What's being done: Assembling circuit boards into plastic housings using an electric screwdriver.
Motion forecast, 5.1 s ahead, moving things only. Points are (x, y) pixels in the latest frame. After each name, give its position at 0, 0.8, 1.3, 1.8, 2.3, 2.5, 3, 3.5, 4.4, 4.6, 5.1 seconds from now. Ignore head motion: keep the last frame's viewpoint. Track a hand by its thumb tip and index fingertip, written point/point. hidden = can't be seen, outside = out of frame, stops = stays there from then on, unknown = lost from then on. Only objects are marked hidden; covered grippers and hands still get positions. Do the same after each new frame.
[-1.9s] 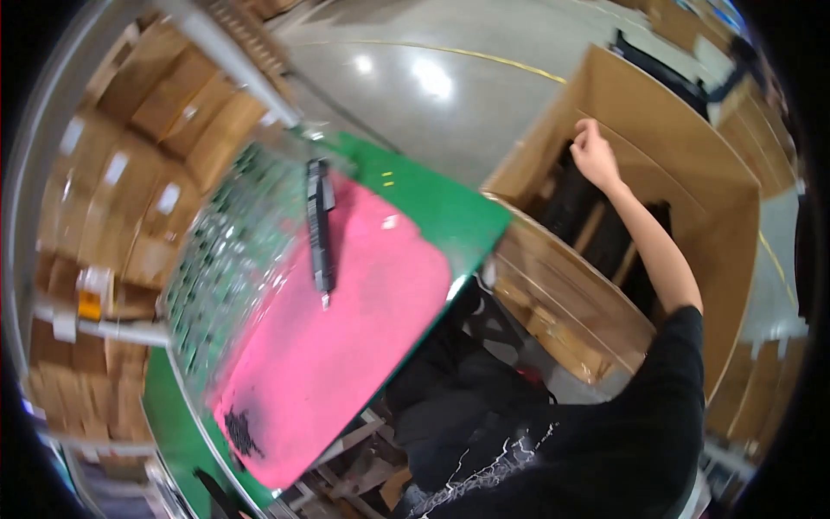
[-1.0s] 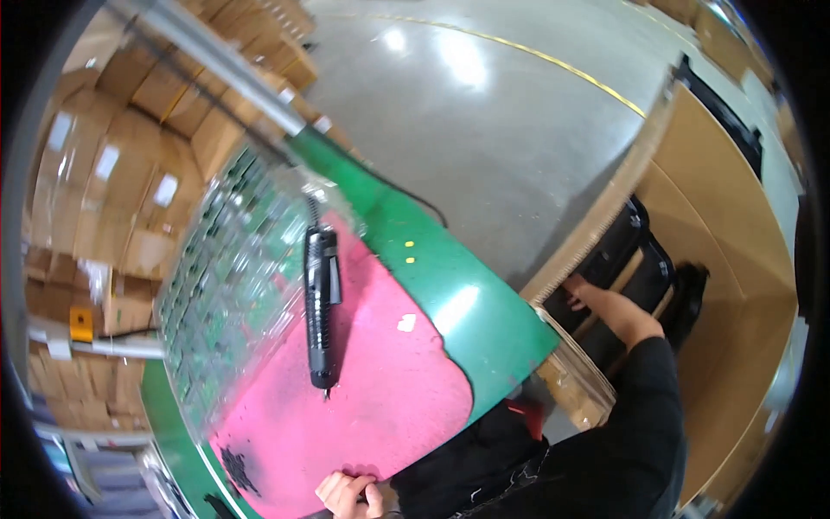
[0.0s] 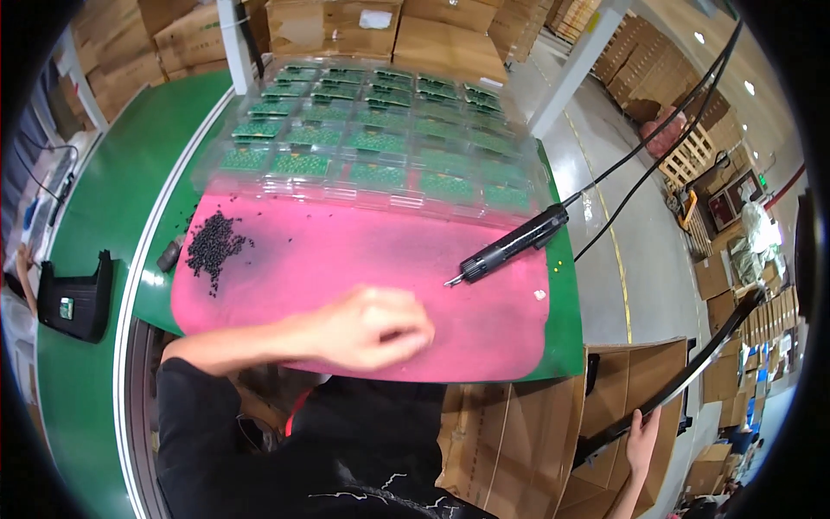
black plastic housing: (674, 383) (405, 332) (418, 333) (409, 340) (409, 340) (409, 340) (409, 340) (403, 338) (390, 322) stops
green circuit board: hidden hidden (404, 105) (360, 210) (453, 276) (465, 289) (439, 323) (437, 318) stops
black electric screwdriver: (514, 244) (514, 244) (514, 244) (514, 244) (514, 244) (514, 244) (514, 244) (514, 244) (509, 230) (520, 208) (539, 278)
left hand: (422, 341)/(422, 335) (365, 281)/(370, 262) (374, 286)/(375, 270) (348, 200)/(345, 167) (427, 265)/(446, 244) (416, 301)/(444, 252) (402, 335)/(413, 296) (404, 320)/(408, 282) (238, 229)/(239, 222) (246, 225)/(247, 219) (423, 287)/(434, 277)
right hand: (642, 411)/(647, 406) (480, 306)/(482, 267) (391, 124)/(405, 105) (410, 222)/(391, 208) (496, 306)/(515, 258) (495, 322)/(514, 278) (470, 346)/(477, 309) (475, 345)/(483, 291) (481, 226)/(501, 227) (493, 210)/(513, 201) (640, 238)/(582, 213)

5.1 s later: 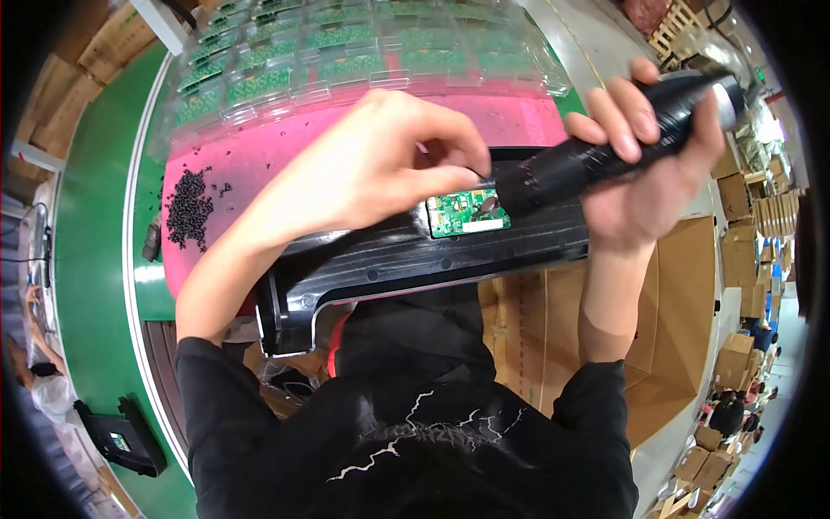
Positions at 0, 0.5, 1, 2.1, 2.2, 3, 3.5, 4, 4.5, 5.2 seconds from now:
black electric screwdriver: (616, 145) (625, 186) (617, 195) (582, 138) (577, 135) (540, 124) (561, 186) (463, 125) (397, 100) (442, 116)
left hand: (457, 180)/(467, 164) (468, 182)/(464, 172) (476, 209)/(469, 189) (448, 178)/(446, 169) (438, 207)/(440, 193) (413, 209)/(427, 201) (458, 205)/(459, 190) (429, 137)/(437, 130) (429, 145)/(428, 136) (436, 148)/(429, 140)
right hand: (716, 102)/(648, 65) (766, 242)/(736, 172) (763, 267)/(741, 193) (682, 165)/(604, 114) (657, 144)/(584, 114) (650, 154)/(569, 108) (725, 305)/(687, 191) (644, 168)/(530, 107) (510, 100)/(454, 97) (578, 104)/(488, 92)

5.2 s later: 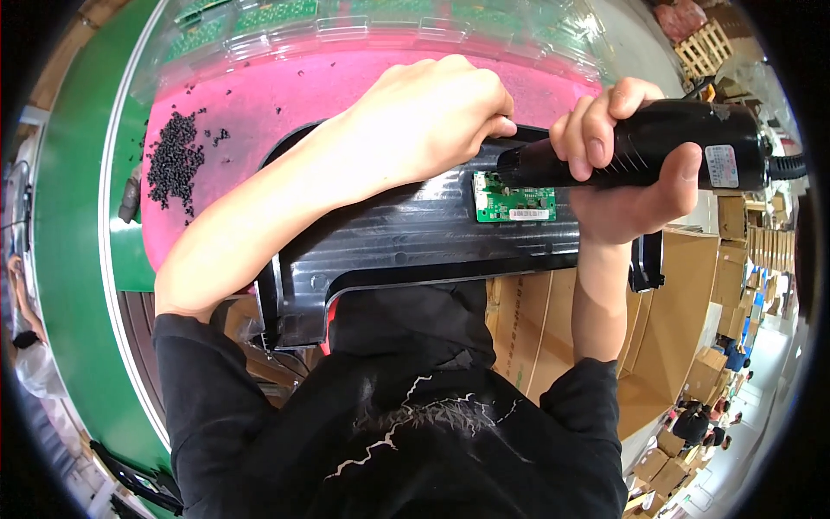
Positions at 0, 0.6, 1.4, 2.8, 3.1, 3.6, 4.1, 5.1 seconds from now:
black electric screwdriver: (635, 149) (659, 200) (668, 240) (664, 231) (672, 246) (680, 271) (691, 245) (668, 217)
left hand: (498, 128)/(487, 115) (499, 142)/(494, 127) (496, 162)/(492, 147) (498, 213)/(511, 179) (525, 199)/(529, 182) (521, 218)/(538, 187) (532, 185)/(549, 110) (532, 133)/(547, 96)
right hand: (711, 164)/(605, 95) (760, 309)/(703, 167) (750, 348)/(705, 206) (756, 336)/(723, 211) (763, 341)/(743, 230) (759, 380)/(761, 283) (753, 306)/(709, 207) (734, 283)/(671, 192)

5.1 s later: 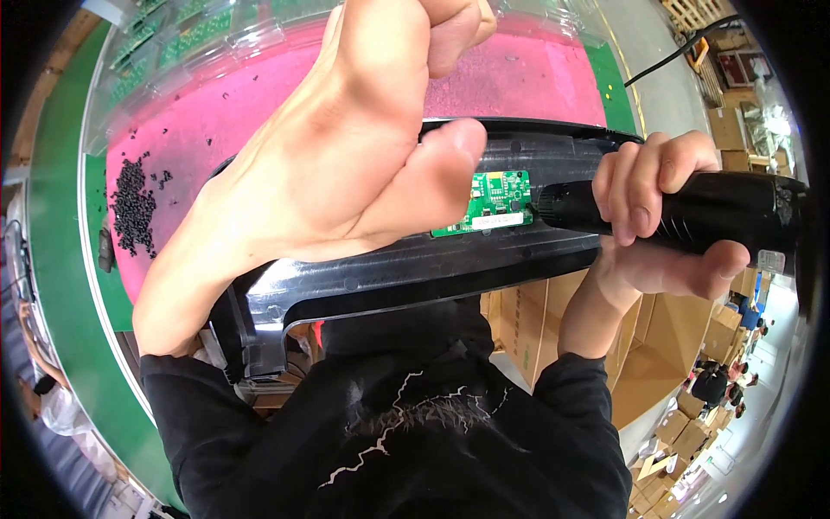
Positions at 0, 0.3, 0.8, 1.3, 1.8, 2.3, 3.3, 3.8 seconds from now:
black plastic housing: (434, 240) (434, 240) (446, 209) (379, 93) hidden hidden hidden hidden
black plastic housing: hidden hidden hidden (624, 241) (624, 241) (624, 241) (622, 234) (723, 275)
green circuit board: (490, 204) (490, 204) (490, 204) (309, 216) hidden hidden hidden hidden
black electric screwdriver: (668, 211) (677, 203) (612, 96) stops
left hand: (463, 124)/(467, 71) (431, 110)/(458, 48) (312, 158)/(323, 113) (96, 268)/(74, 243) unknown
right hand: (749, 317)/(672, 180) (760, 241)/(670, 151) (718, 128)/(703, 117) (720, 227)/(718, 225) (621, 209)/(629, 223) (550, 221)/(559, 203) (539, 231)/(537, 224) (721, 259)/(719, 247)

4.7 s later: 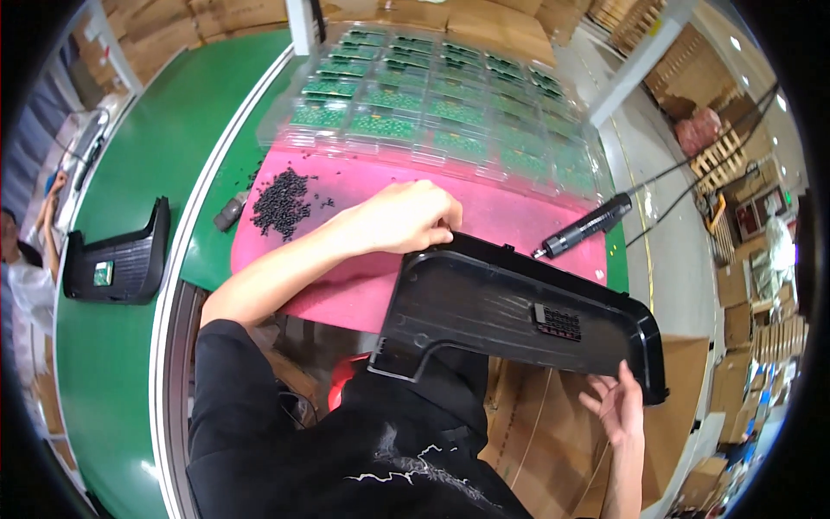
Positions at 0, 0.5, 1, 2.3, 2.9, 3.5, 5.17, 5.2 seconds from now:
black plastic housing: (519, 311) (495, 295) (478, 288) stops
green circuit board: hidden (337, 87) (440, 107) (530, 287) (531, 285) (533, 282) (525, 277) (525, 277)
black electric screwdriver: (586, 226) (586, 226) (586, 226) (586, 226) (586, 226) (650, 196) (617, 275) (615, 274)
left hand: (445, 239)/(447, 225) (308, 96)/(332, 75) (411, 111)/(424, 101) (502, 290)/(519, 254) (493, 288)/(516, 250) (510, 281)/(528, 245) (520, 267)/(525, 254) (519, 267)/(524, 255)
right hand: (624, 363)/(609, 362) (529, 356)/(540, 312) (542, 325)/(569, 267) (558, 309)/(567, 271) (587, 231)/(597, 204) (653, 177)/(653, 158) (704, 294)/(681, 245) (702, 293)/(679, 243)

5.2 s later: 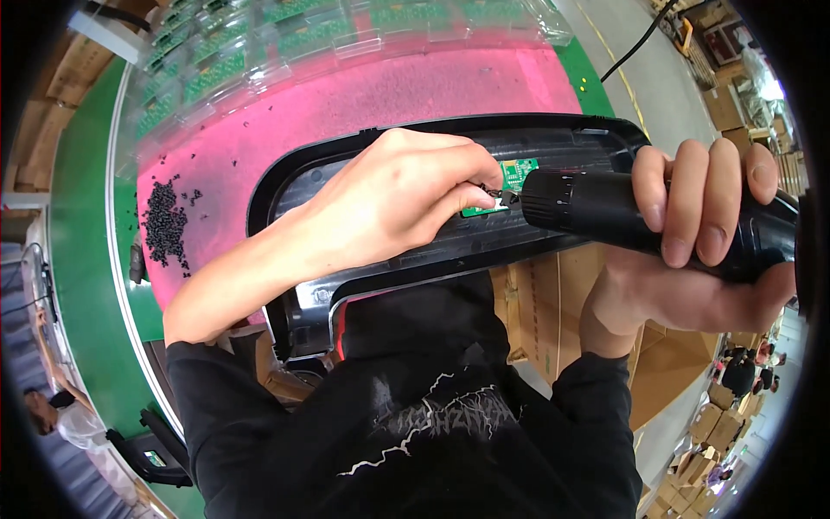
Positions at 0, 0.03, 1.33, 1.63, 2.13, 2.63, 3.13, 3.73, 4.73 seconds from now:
black electric screwdriver: (655, 218) (652, 218) (651, 121) (662, 203) (655, 196) (605, 122) (603, 128) (645, 196) (611, 192)
left hand: (488, 201)/(488, 181) (487, 201)/(487, 182) (458, 218)/(434, 208) (482, 204)/(475, 187) (479, 199)/(483, 171) (445, 144)/(458, 118) (443, 178)/(470, 138) (482, 191)/(501, 156) (472, 157)/(458, 149)
right hand: (789, 296)/(763, 181) (787, 296)/(760, 178) (667, 104)/(621, 81) (782, 235)/(749, 167) (781, 268)/(742, 159) (632, 109)/(566, 79) (641, 126)/(549, 80) (780, 254)/(725, 152) (658, 214)/(579, 148)

